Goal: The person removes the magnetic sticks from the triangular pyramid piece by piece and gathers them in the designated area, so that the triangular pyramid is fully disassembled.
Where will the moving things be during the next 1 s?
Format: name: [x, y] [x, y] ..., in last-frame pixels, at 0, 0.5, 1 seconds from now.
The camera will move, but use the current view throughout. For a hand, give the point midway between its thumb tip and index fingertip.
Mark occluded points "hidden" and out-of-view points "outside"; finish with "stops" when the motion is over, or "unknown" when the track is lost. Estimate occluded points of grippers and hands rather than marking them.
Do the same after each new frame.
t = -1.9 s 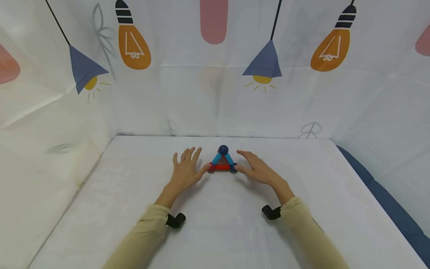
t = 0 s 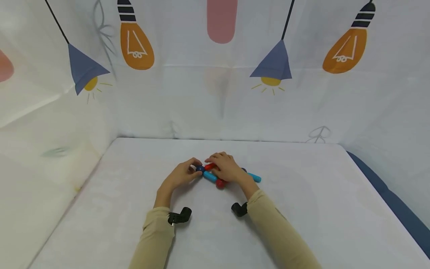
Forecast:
light blue magnetic stick: [254, 177] [261, 184] [259, 183]
right hand: [209, 167] [213, 165] [213, 185]

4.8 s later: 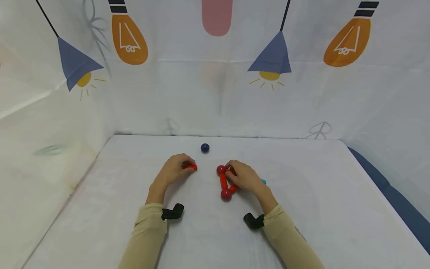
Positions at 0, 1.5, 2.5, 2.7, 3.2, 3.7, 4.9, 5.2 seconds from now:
dark blue magnetic ball: hidden hidden [250, 177] [251, 177] [250, 176] [251, 174] [257, 171] hidden
red magnetic ball: [221, 170] [219, 172] [213, 168] [212, 160] [217, 145] [215, 150] stops
red magnetic ball: [226, 195] [225, 198] hidden hidden hidden [228, 189] [230, 178] [230, 179]
red magnetic stick: [224, 182] [222, 185] [219, 178] [220, 180] [220, 182] [220, 180] [201, 179] [189, 172]
red magnetic stick: hidden hidden hidden hidden [235, 171] [237, 170] [244, 164] hidden
red magnetic stick: [234, 189] [232, 191] hidden hidden hidden hidden hidden [240, 175]
left hand: [194, 169] [221, 175] [216, 171] [214, 162] [219, 146] [219, 146] [202, 182] [189, 174]
right hand: [226, 173] [225, 177] [220, 181] [219, 182] [219, 187] [221, 188] [227, 181] [232, 177]

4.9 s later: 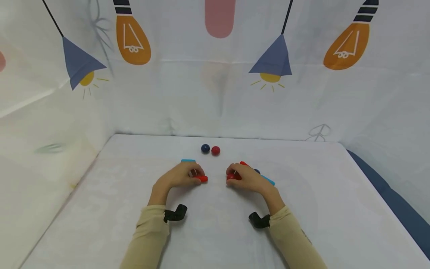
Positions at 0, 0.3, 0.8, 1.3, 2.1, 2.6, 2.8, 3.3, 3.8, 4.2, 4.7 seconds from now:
dark blue magnetic ball: [257, 172] hidden hidden hidden hidden hidden hidden [241, 169] [237, 171] [234, 172] [230, 176]
red magnetic ball: [230, 179] [230, 179] [231, 178] [229, 179] [217, 171] [194, 149] stops
light blue magnetic stick: [268, 180] hidden hidden hidden [264, 180] [260, 176] [258, 175] [254, 172] [249, 172] [245, 170] [237, 169]
red magnetic stick: [201, 179] [189, 172] stops
red magnetic stick: [245, 164] hidden hidden hidden [233, 164] [233, 166] [235, 167] [229, 168] [228, 170] [221, 174] [221, 181]
red magnetic stick: hidden [240, 175] [239, 176] [238, 175] [235, 178] [234, 180] [233, 180] [231, 181] [227, 184] [227, 187] [233, 191]
left hand: [202, 182] [190, 174] [189, 172] [218, 175] [220, 173] [197, 150] [197, 149] [202, 149] [226, 179] [225, 178] [223, 184]
right hand: [228, 181] [232, 177] [237, 179] [236, 179] [229, 182] [231, 183] [232, 186] [230, 187] [227, 189] [227, 191] [232, 198]

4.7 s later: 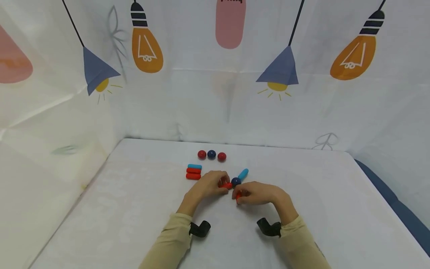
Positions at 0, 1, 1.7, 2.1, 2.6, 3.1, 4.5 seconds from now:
light blue magnetic stick: [243, 174] [231, 177] [226, 180] [227, 180] [226, 180] [226, 182] [194, 180]
red magnetic stick: [226, 186] [227, 189] [221, 191] [201, 178] [195, 180] [194, 177] [189, 178]
left hand: [229, 189] [228, 194] [222, 195] [201, 180] [195, 182] [201, 179] [194, 182]
right hand: [238, 203] [238, 189] [234, 191] stops

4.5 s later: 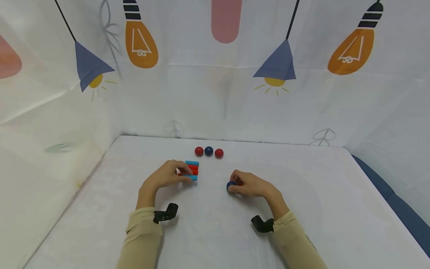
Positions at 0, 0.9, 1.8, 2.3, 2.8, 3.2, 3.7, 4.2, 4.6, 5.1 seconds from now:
dark blue magnetic ball: [230, 186] [232, 187] [232, 183] [229, 157] [232, 153] [229, 153] stops
red magnetic stick: hidden [246, 196] [244, 194] [246, 197] [245, 197] [247, 197] [243, 195] [230, 179] [200, 183] [182, 182]
left hand: [191, 180] [185, 180] [234, 187] [231, 159] [234, 154] [232, 152] [238, 175] [228, 184] [197, 186] [178, 183]
right hand: [231, 188] [239, 192] [239, 193] [239, 197] [240, 196] [241, 195] [239, 191] [233, 182] [230, 188] [229, 189]

